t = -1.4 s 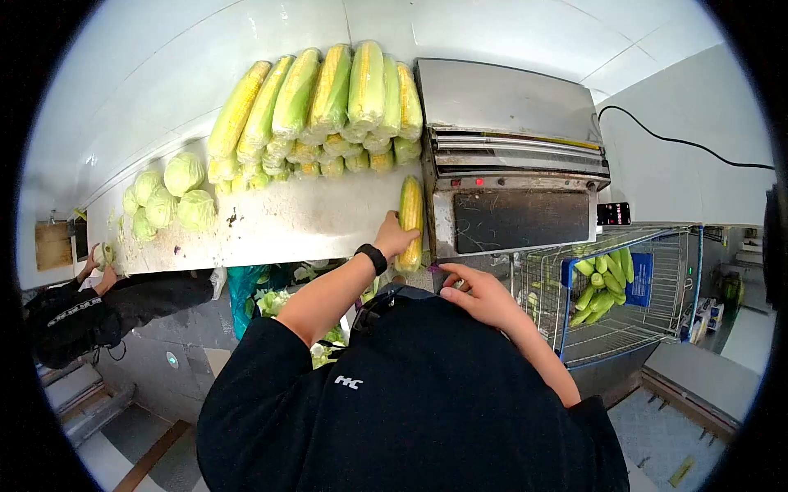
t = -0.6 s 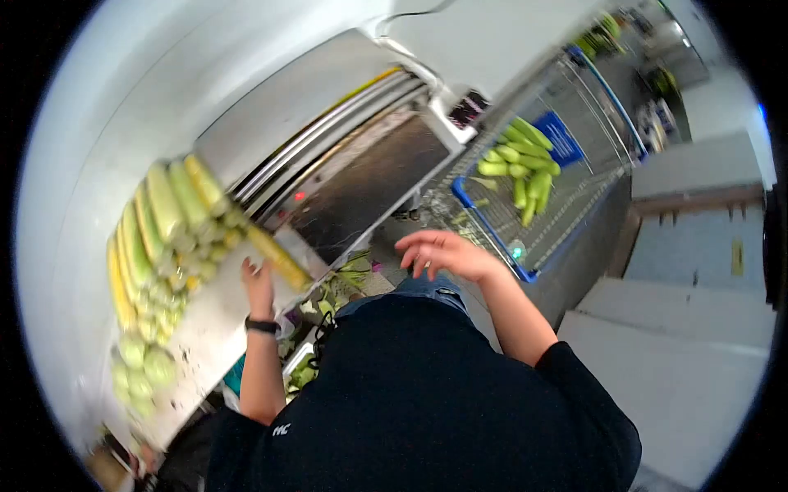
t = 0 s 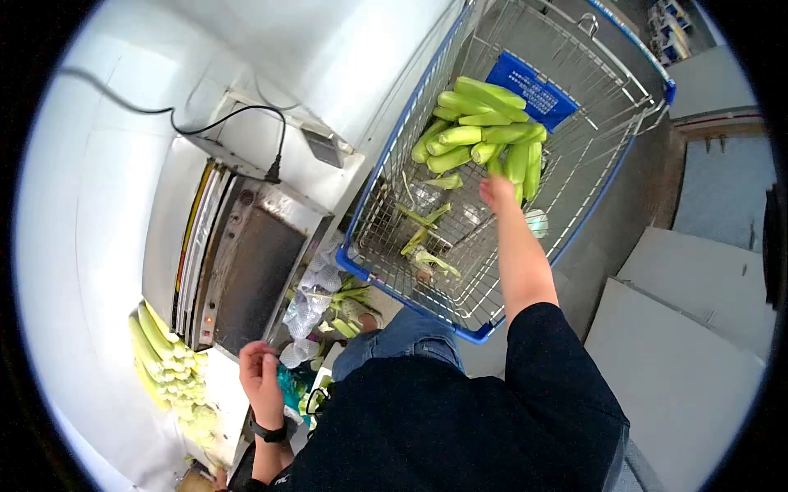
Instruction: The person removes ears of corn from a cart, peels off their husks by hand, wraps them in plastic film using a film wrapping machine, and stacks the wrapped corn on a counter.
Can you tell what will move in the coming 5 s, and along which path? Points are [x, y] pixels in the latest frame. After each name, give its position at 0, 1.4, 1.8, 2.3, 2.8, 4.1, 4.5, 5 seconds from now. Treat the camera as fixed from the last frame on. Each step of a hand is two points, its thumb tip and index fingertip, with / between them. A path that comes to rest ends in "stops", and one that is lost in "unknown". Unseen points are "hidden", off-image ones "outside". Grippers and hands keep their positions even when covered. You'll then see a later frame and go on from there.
ear of corn with green husk: [496, 169] [313, 453] outside outside [303, 485] [292, 461] outside outside
left hand: [268, 351]/[265, 341] [295, 461]/[267, 444] outside outside outside outside outside outside
right hand: [487, 165]/[484, 171] [311, 433]/[300, 422] outside outside/[335, 490] [294, 474]/[306, 473] [281, 464]/[293, 464] outside outside

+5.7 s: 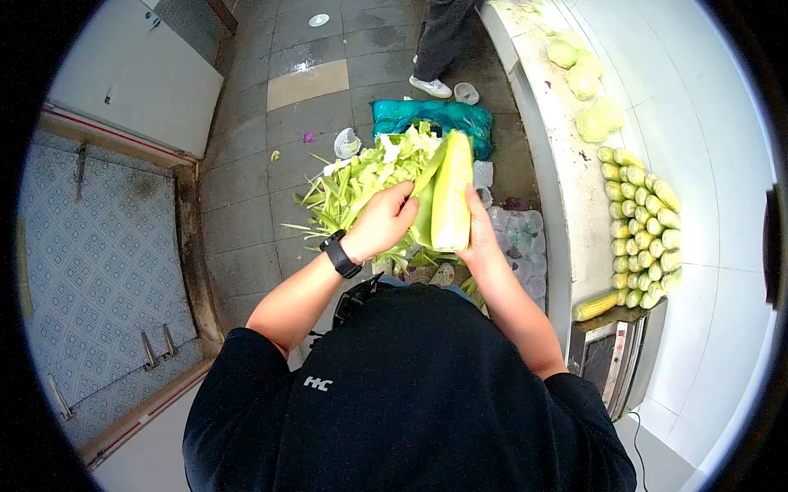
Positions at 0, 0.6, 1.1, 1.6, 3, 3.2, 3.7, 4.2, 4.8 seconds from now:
ear of corn with green husk: [452, 192] [453, 195] [433, 192] [473, 190] [472, 261] [534, 314] [598, 391] [625, 401] [643, 383]
green corn husk leaf: hidden hidden [400, 194] [367, 181] hidden hidden hidden hidden hidden
left hand: [417, 198]/[409, 201] [378, 182]/[371, 167] [400, 178]/[404, 174] [353, 163]/[343, 150] [469, 289]/[486, 255] [533, 340]/[547, 313] [590, 400]/[609, 374] [628, 380]/[640, 377] [646, 367]/[653, 364]
right hand: [476, 180]/[446, 174] [439, 201]/[454, 177] [423, 203]/[431, 176] [463, 192]/[458, 180] [577, 308]/[551, 271] [572, 342]/[566, 324] [580, 423]/[604, 417] [611, 427]/[626, 426] [635, 403]/[646, 398]

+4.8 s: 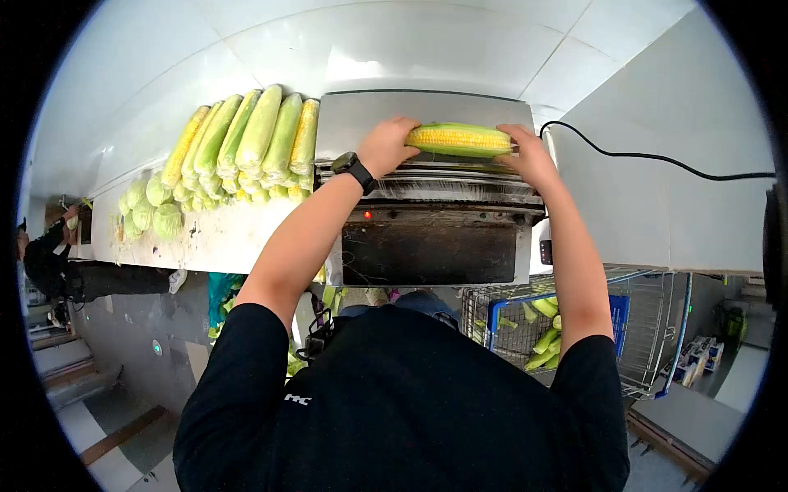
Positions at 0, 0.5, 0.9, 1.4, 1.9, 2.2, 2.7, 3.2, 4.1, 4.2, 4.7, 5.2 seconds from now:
clear plastic film: [443, 188] [443, 188] [443, 188] [443, 188] [443, 188] [456, 188] stops
left hand: [418, 147]/[419, 125] [413, 151]/[420, 130] [414, 149]/[417, 134] [413, 149]/[416, 133] [405, 146]/[409, 131] [374, 188]/[379, 181] [382, 189]/[381, 185] [377, 185]/[377, 181] [378, 181]/[376, 178] [377, 181]/[375, 178] [375, 173]/[375, 171] [383, 179]/[382, 175]
right hand: [500, 156]/[499, 125] [504, 162]/[500, 134] [507, 162]/[503, 134] [506, 163]/[503, 133] [509, 165]/[506, 133] [536, 195]/[538, 182] [541, 200]/[541, 193] [531, 199]/[528, 193] [535, 200]/[532, 195] [533, 200]/[532, 195] [539, 181]/[540, 179] [533, 189]/[534, 184]

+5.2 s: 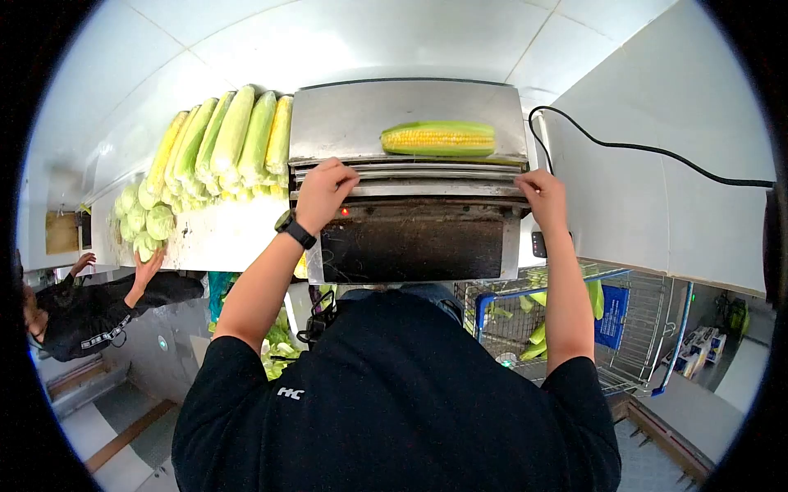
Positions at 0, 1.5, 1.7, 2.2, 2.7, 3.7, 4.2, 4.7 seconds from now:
ear of corn with green husk: [437, 139] [437, 139] [437, 139] [444, 140] [441, 146] [432, 219] [425, 247] [394, 288]
clear plastic film: [437, 178] [429, 124] [428, 124] [444, 139] [441, 145] [432, 204] [427, 226] [392, 290]
left hand: [354, 177]/[353, 174] [352, 110]/[342, 108] [345, 105]/[335, 108] [437, 152]/[436, 119] [425, 163]/[413, 132] [409, 234]/[409, 196] [404, 262]/[400, 233] [349, 281]/[363, 258]
right hand: [520, 181]/[521, 175] [505, 109]/[511, 101] [507, 110]/[515, 101] [462, 129]/[465, 101] [460, 164]/[458, 126] [450, 237]/[463, 205] [440, 266]/[452, 236] [420, 313]/[430, 286]

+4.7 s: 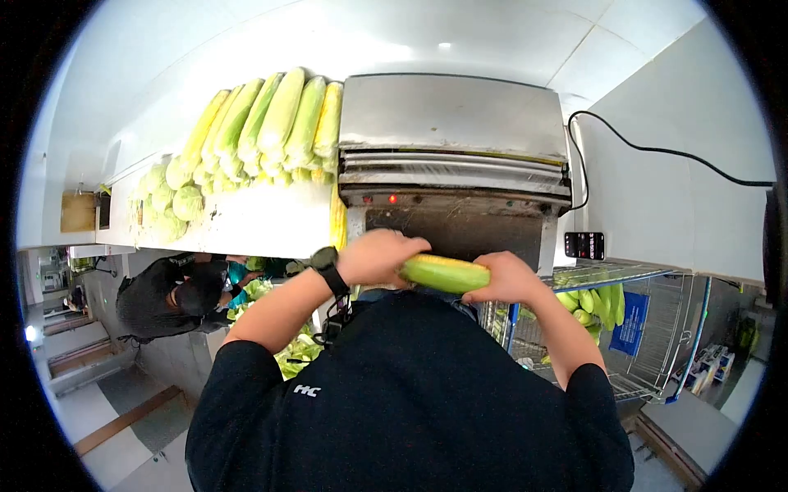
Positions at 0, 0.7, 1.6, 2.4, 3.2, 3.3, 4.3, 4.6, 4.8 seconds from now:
ear of corn with green husk: [443, 273] [431, 321] [456, 384] [420, 408] [390, 421] [387, 431] [409, 422] [395, 390] [384, 364]
clear plastic film: [443, 273] [415, 330] [465, 413] [431, 442] [405, 459] [401, 464] [424, 458] [404, 425] [383, 396]
left hand: [401, 262]/[416, 240] [417, 284]/[423, 281] [448, 484]/[471, 418] [458, 457]/[468, 406] [436, 480]/[433, 440] [429, 475]/[421, 433] [457, 467]/[454, 430] [439, 448]/[436, 394] [382, 403]/[391, 355]
right hand: [471, 296]/[479, 271] [426, 376]/[427, 341] [470, 435]/[492, 413] [460, 452]/[487, 432] [487, 436]/[490, 433] [474, 461]/[474, 463] [521, 450]/[516, 416] [456, 439]/[463, 404] [423, 434]/[427, 403]

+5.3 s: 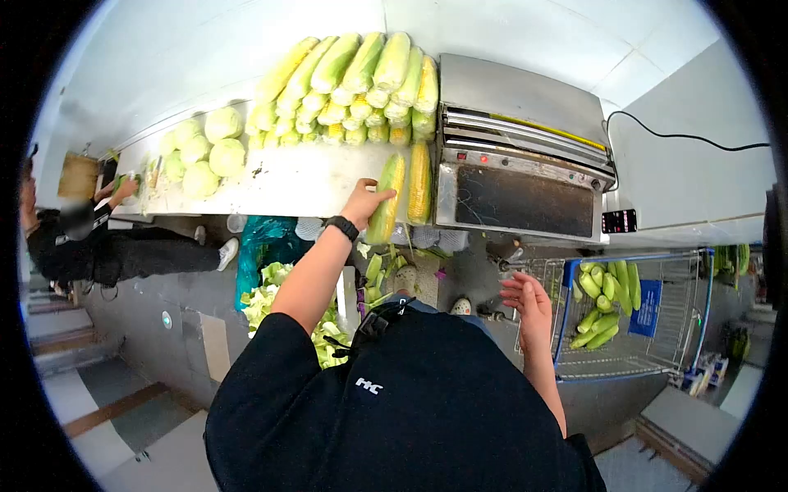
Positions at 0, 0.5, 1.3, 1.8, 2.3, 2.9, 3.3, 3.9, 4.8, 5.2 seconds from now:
ear of corn with green husk: [385, 199] [399, 184] [396, 184] [397, 187] [393, 178] hidden hidden hidden [368, 222] [368, 222]
ear of corn with green husk: [593, 331] [593, 331] [593, 331] [593, 331] [593, 331] [593, 331] [603, 320] [634, 302] [267, 382] [246, 359]
clear plastic film: [385, 199] [399, 184] [396, 184] [397, 187] [393, 178] hidden hidden hidden [368, 222] [368, 222]
green corn husk leaf: hidden hidden hidden hidden hidden hidden hidden hidden [267, 408] [228, 396]
left hand: [393, 188]/[377, 180] [396, 169]/[394, 170] [392, 168]/[389, 170] [395, 171]/[390, 173] [400, 168]/[390, 162] [519, 216]/[514, 196] [570, 288]/[568, 273] [520, 323]/[528, 302] [281, 416]/[258, 407] [241, 402]/[226, 400]
right hand: [527, 280]/[513, 271] [516, 283]/[503, 274] [507, 277]/[496, 271] [506, 278]/[494, 272] [541, 289]/[530, 280] [592, 327]/[588, 332] [601, 319]/[601, 330] [639, 313]/[634, 293] [263, 392]/[260, 372] [235, 351]/[236, 366]

